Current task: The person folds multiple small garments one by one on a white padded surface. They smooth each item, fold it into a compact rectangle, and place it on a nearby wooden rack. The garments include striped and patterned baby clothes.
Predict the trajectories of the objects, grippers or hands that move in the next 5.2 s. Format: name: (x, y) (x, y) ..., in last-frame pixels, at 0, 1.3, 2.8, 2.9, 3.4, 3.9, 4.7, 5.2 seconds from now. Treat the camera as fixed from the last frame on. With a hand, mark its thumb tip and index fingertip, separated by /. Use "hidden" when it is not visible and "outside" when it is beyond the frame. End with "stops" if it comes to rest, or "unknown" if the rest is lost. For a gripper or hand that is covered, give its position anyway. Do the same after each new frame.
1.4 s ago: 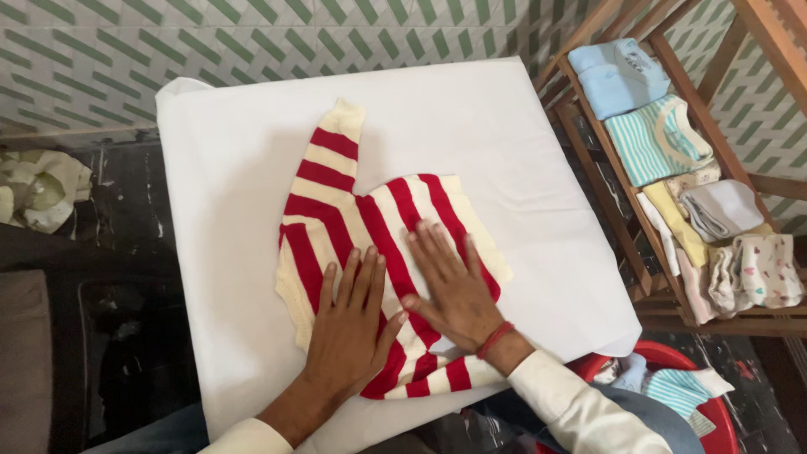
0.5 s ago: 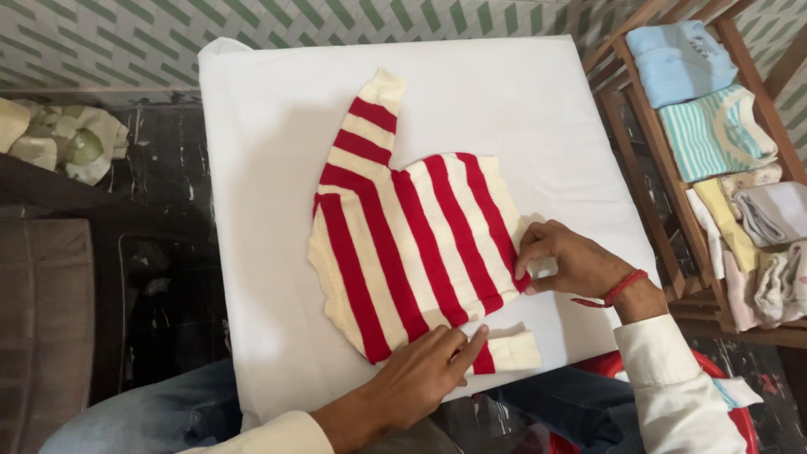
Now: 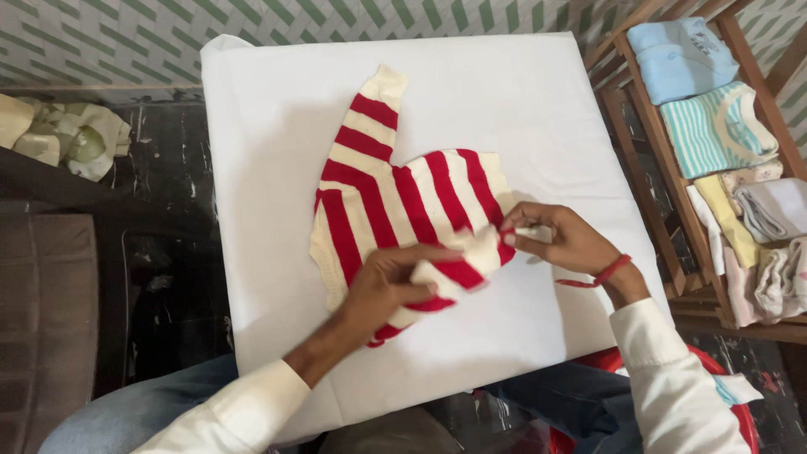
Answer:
red and cream striped baby cardigan: (410, 233) (419, 233) (414, 230) (416, 237) (422, 256) (417, 255) (421, 272) (421, 282)
left hand: (433, 292)/(455, 256) (367, 220)/(347, 158) (368, 315)/(387, 293) (366, 320)/(378, 304) (398, 227)/(393, 219) (378, 155)/(389, 116) (380, 229)/(387, 181) (406, 274)/(391, 230)
right hand: (507, 243)/(504, 237) (393, 324)/(371, 295) (495, 267)/(487, 257) (499, 282)/(486, 271) (487, 233)/(488, 223) (477, 213)/(472, 180) (490, 250)/(488, 239) (464, 270)/(451, 250)

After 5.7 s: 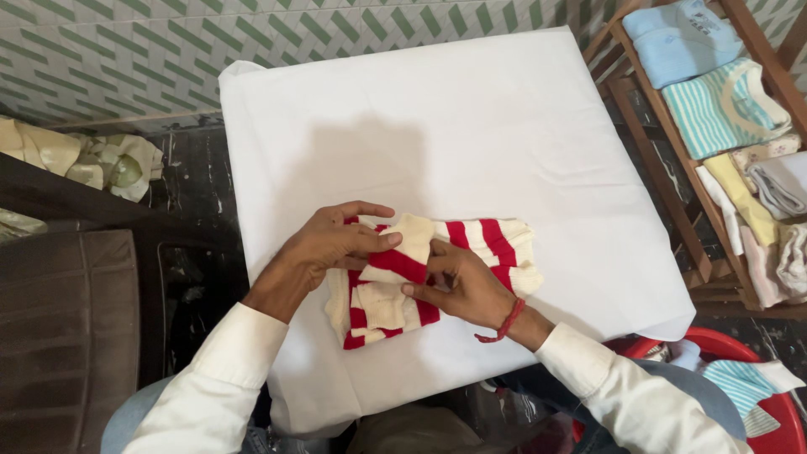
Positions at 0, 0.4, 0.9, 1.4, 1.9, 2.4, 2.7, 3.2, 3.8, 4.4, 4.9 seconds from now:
red and cream striped baby cardigan: (431, 271) (431, 272) (430, 274) (432, 275) (431, 275) (432, 283) (428, 294) (427, 286) (392, 325) (367, 311) (371, 291)
left hand: (395, 240)/(387, 218) (396, 239)/(395, 201) (397, 234)/(401, 203) (386, 262)/(381, 243) (394, 282)/(383, 263) (396, 286)/(386, 269) (429, 251)/(424, 240) (499, 247)/(531, 228) (408, 255)/(434, 255) (324, 268)/(335, 272) (303, 272)/(346, 264)
right hand: (405, 295)/(422, 289) (405, 290)/(427, 274) (407, 285)/(412, 269) (400, 301)/(415, 292) (400, 299)/(422, 303) (413, 301)/(433, 307) (508, 270)/(530, 271) (510, 316)/(551, 290) (441, 348)/(453, 324) (351, 396)/(341, 348) (383, 343)/(380, 306)

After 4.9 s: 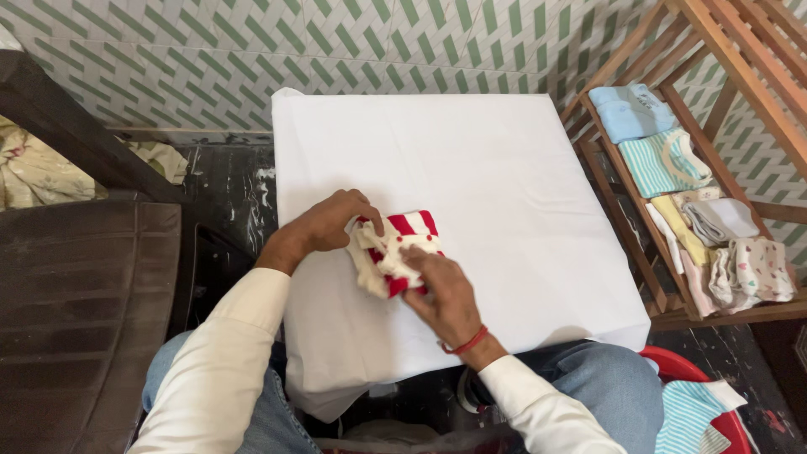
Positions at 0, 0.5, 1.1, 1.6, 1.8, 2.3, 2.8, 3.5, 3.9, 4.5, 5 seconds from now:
red and cream striped baby cardigan: (396, 253) (429, 254) (424, 260) (427, 259) (434, 260) (494, 239) (648, 140) (641, 97) (635, 105) (643, 107) (643, 107)
left hand: (339, 238)/(376, 234) (406, 233)/(405, 219) (434, 272)/(413, 226) (428, 269)/(407, 221) (427, 270)/(408, 221) (450, 260)/(432, 208) (468, 266)/(458, 221) (476, 269)/(460, 233) (478, 267)/(461, 235) (475, 281)/(466, 244) (471, 304)/(470, 258)
right hand: (406, 289)/(407, 257) (473, 237)/(462, 240) (438, 258)/(455, 225) (442, 259)/(475, 253) (439, 266)/(454, 263) (507, 239)/(501, 231) (659, 148)/(654, 136) (646, 92)/(646, 95) (659, 102)/(668, 117) (656, 240)/(663, 229) (622, 447)/(654, 432)

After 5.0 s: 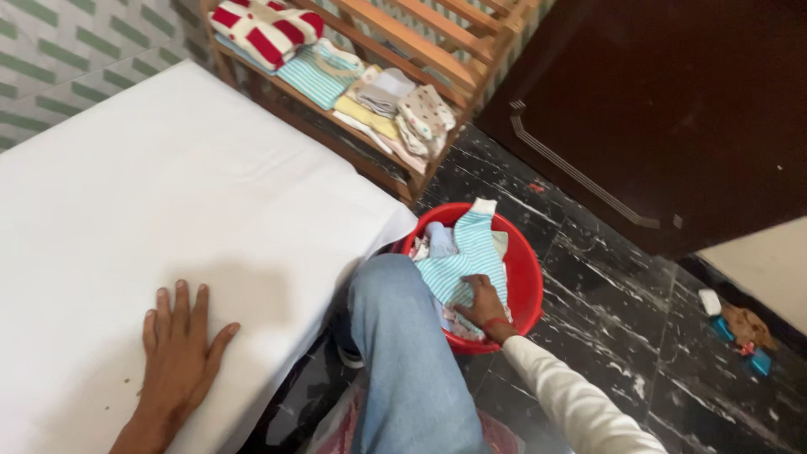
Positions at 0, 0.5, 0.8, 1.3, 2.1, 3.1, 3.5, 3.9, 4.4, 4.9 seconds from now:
turquoise and white striped baby pants: (462, 262) (463, 268) (462, 273) (469, 255) (183, 239) (68, 184) (99, 331) (86, 329) (70, 312) (70, 312)
left hand: (234, 328)/(201, 287) (228, 324)/(198, 285) (227, 324)/(195, 285) (223, 324)/(193, 285) (310, 284)/(248, 245) (36, 132)/(36, 108) (37, 366)/(52, 337) (57, 337)/(49, 309) (140, 320)/(63, 305) (141, 317)/(64, 305)
right hand: (454, 304)/(464, 276) (455, 319)/(462, 310) (456, 326)/(464, 317) (513, 244)/(522, 239) (312, 139)/(290, 119) (194, 162)/(195, 142) (130, 406)/(124, 386) (112, 376)/(108, 357) (108, 299)/(81, 265) (139, 218)/(130, 182)

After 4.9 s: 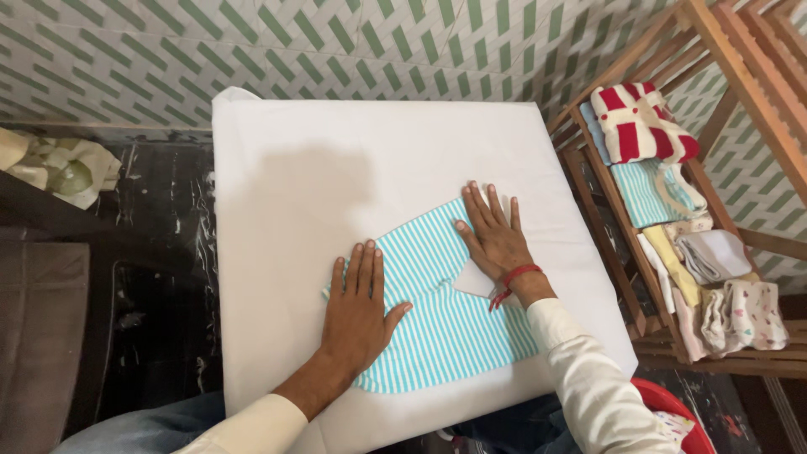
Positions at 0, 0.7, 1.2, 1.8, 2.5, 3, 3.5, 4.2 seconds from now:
turquoise and white striped baby pants: (429, 296) (429, 296) (429, 296) (429, 296) (407, 311) (416, 280) (403, 246) (394, 245)
left hand: (410, 304)/(374, 252) (408, 303)/(378, 253) (412, 326)/(397, 272) (416, 336)/(399, 280) (372, 363)/(369, 363) (365, 290)/(362, 280) (347, 252)/(353, 245) (358, 249)/(346, 231)
right hand: (457, 223)/(466, 188) (455, 228)/(464, 190) (402, 312)/(416, 262) (525, 297)/(564, 277) (542, 349)/(541, 335) (530, 238)/(533, 227) (489, 192)/(498, 175) (474, 199)/(481, 177)

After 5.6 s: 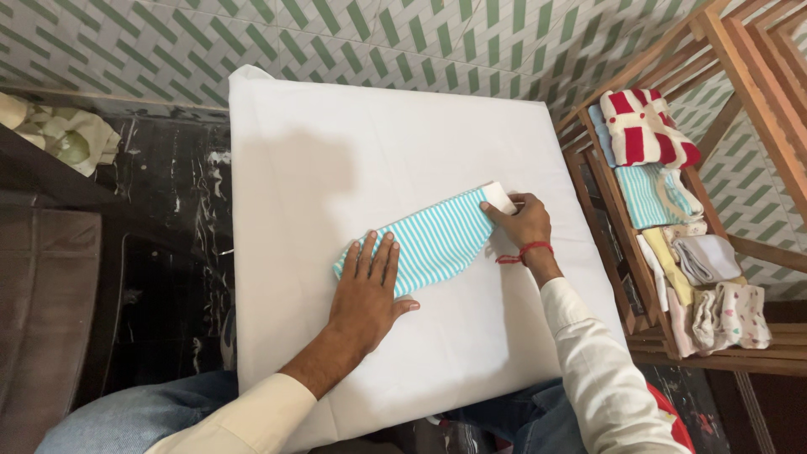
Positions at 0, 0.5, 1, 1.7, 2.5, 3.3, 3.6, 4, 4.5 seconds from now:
turquoise and white striped baby pants: (426, 242) (412, 252) (407, 249) (411, 254) (432, 247) (437, 239) (420, 233) (423, 243) (414, 244)
left hand: (418, 303)/(393, 244) (421, 303)/(392, 245) (419, 297)/(392, 244) (365, 263)/(345, 260) (408, 246)/(400, 237) (423, 289)/(425, 256) (389, 245)/(389, 218) (421, 274)/(409, 222) (422, 287)/(406, 231)
right hand: (483, 207)/(511, 201) (431, 237)/(449, 224) (427, 264)/(424, 241) (361, 317)/(377, 270) (435, 245)/(439, 222) (453, 235)/(458, 223) (421, 264)/(431, 234) (436, 225)/(438, 206) (417, 239)/(439, 205)

